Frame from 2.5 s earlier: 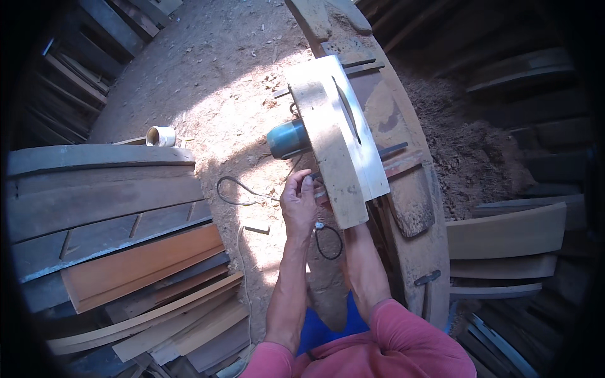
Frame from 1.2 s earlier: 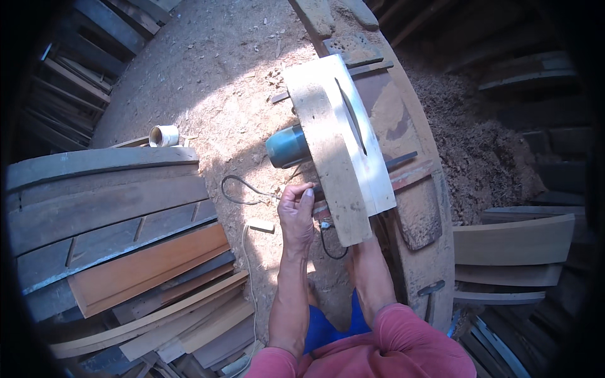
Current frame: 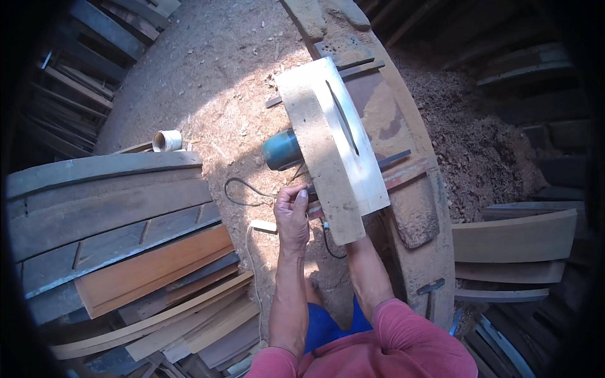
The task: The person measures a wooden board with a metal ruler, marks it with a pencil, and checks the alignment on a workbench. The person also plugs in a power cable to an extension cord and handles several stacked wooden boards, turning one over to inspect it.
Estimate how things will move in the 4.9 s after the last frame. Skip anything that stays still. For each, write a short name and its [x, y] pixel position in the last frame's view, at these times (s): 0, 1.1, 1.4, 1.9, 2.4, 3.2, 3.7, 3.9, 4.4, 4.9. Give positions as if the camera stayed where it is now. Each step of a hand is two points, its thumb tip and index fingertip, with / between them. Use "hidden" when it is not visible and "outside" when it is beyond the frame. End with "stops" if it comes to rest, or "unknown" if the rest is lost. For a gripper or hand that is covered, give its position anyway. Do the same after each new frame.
hammer with wooden handle: [431, 299] [412, 301] [311, 284] [290, 219] [294, 214] [290, 219] [411, 287] [422, 277] [421, 283] [421, 283]
L-shaped metal ruler (try square): hidden [453, 347] [453, 347] [453, 347] [453, 347] [453, 347] [453, 347] [453, 347] [447, 318] [489, 259]
left hand: [303, 191]/[304, 187] [306, 180]/[309, 174] [299, 173]/[306, 177] [298, 161]/[306, 178] [299, 162]/[309, 178] [301, 165]/[310, 179] [321, 211]/[312, 185] [322, 204]/[311, 180] [316, 203]/[307, 176] [311, 203]/[303, 174]
right hand: [338, 180]/[326, 172] [407, 294]/[416, 287] [308, 288]/[315, 272] [294, 237]/[295, 225] [294, 235]/[300, 226] [296, 238]/[301, 230] [399, 295]/[408, 287] [412, 288]/[422, 278] [442, 313]/[449, 304] [458, 238]/[463, 235]

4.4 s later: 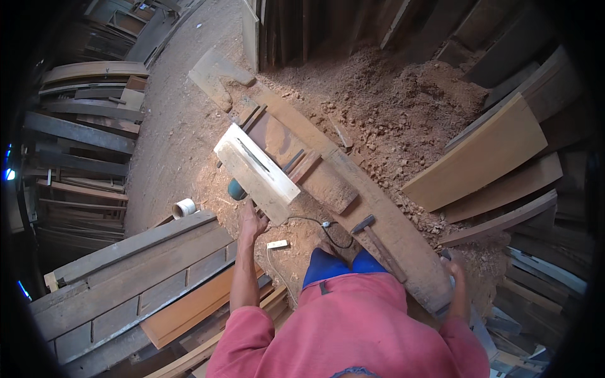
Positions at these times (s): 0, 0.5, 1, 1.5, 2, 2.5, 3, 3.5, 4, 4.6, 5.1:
L-shaped metal ruler (try square): [449, 263] [414, 195] [326, 152] [284, 143] [293, 156] [271, 137] [266, 138] [270, 138] [273, 137] [273, 136] [396, 199]
right hand: [442, 260]/[449, 249] [389, 190]/[397, 185] [300, 164]/[312, 144] [288, 120]/[308, 115] [309, 154]/[311, 150] [288, 134]/[290, 133] [284, 135]/[284, 136] [284, 137]/[285, 135] [283, 137]/[285, 137] [281, 136]/[284, 134] [392, 188]/[397, 189]

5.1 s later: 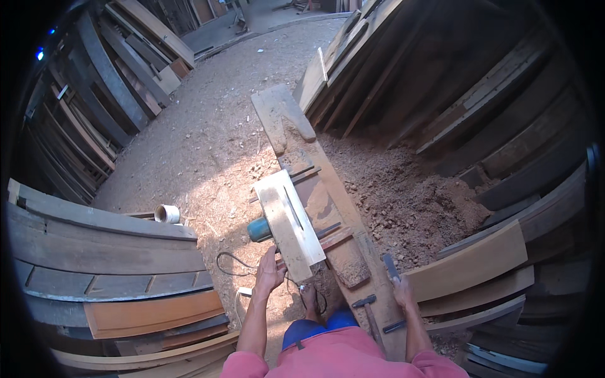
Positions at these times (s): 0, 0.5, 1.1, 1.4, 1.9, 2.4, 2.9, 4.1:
L-shaped metal ruler (try square): [397, 286] [388, 310] stops
left hand: [284, 267]/[277, 247] [288, 265]/[282, 249] [284, 267]/[279, 248] [284, 272]/[278, 251] [284, 271]/[277, 249] [284, 273]/[279, 250] [283, 273]/[277, 249] [315, 327]/[312, 316]
right hand: [394, 277]/[397, 278] [380, 311]/[392, 305] [306, 274]/[299, 278] [297, 250]/[290, 252] [294, 253]/[288, 254] [292, 256]/[286, 257] [289, 253]/[284, 253] [309, 316]/[314, 322]

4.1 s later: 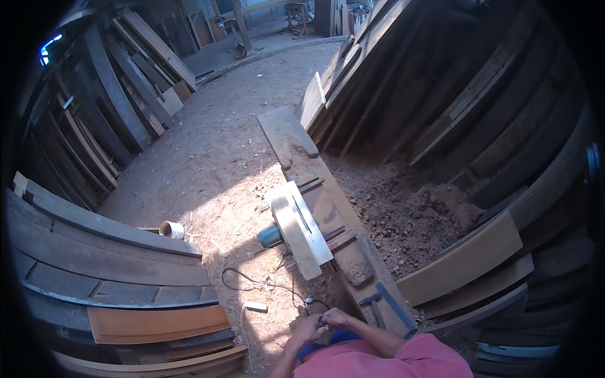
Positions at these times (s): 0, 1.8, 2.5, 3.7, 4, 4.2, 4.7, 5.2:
L-shaped metal ruler (try square): [397, 308] [397, 308] [397, 308] [397, 308] [397, 308] [397, 308] [403, 314] [422, 293]
white extension power strip: [255, 306] [255, 316] [249, 323] [240, 325] [261, 327] [271, 324] [282, 323] [285, 326]
black power cable with white plug: [308, 301] [312, 301] [264, 320] [259, 313] [264, 304] [274, 305] [274, 314] [277, 320]
left hand: [326, 329]/[322, 319] [262, 312]/[262, 314] [247, 322]/[259, 319] [241, 325]/[251, 322] [260, 328]/[267, 318] [268, 324]/[278, 315] [277, 323]/[279, 318] [281, 328]/[282, 322]
right hand: [319, 319]/[324, 325] [315, 304]/[315, 297] [267, 322]/[267, 316] [259, 319]/[264, 313] [264, 311]/[272, 309] [329, 295]/[333, 288] [408, 319]/[408, 311] [421, 301]/[421, 297]

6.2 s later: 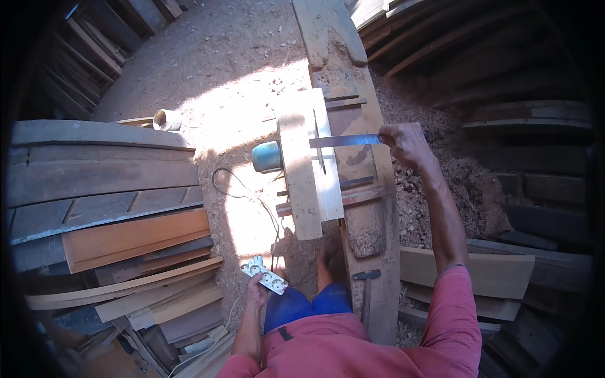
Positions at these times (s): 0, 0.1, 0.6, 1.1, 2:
L-shaped metal ruler (try square): [376, 139] [376, 139] [373, 140] [373, 140] [398, 270]
white extension power strip: [265, 277] [266, 277] [267, 278] [266, 276] [251, 261]
black power cable with white plug: [257, 262] [259, 261] [259, 263] [257, 260] [241, 244]
left hand: [260, 274]/[263, 267] [261, 273]/[264, 266] [262, 275]/[265, 269] [260, 272]/[264, 267] [245, 259]/[249, 252]
right hand: [385, 138]/[384, 139] [385, 138]/[383, 138] [385, 139]/[384, 138] [385, 139]/[386, 139] [395, 280]/[405, 276]

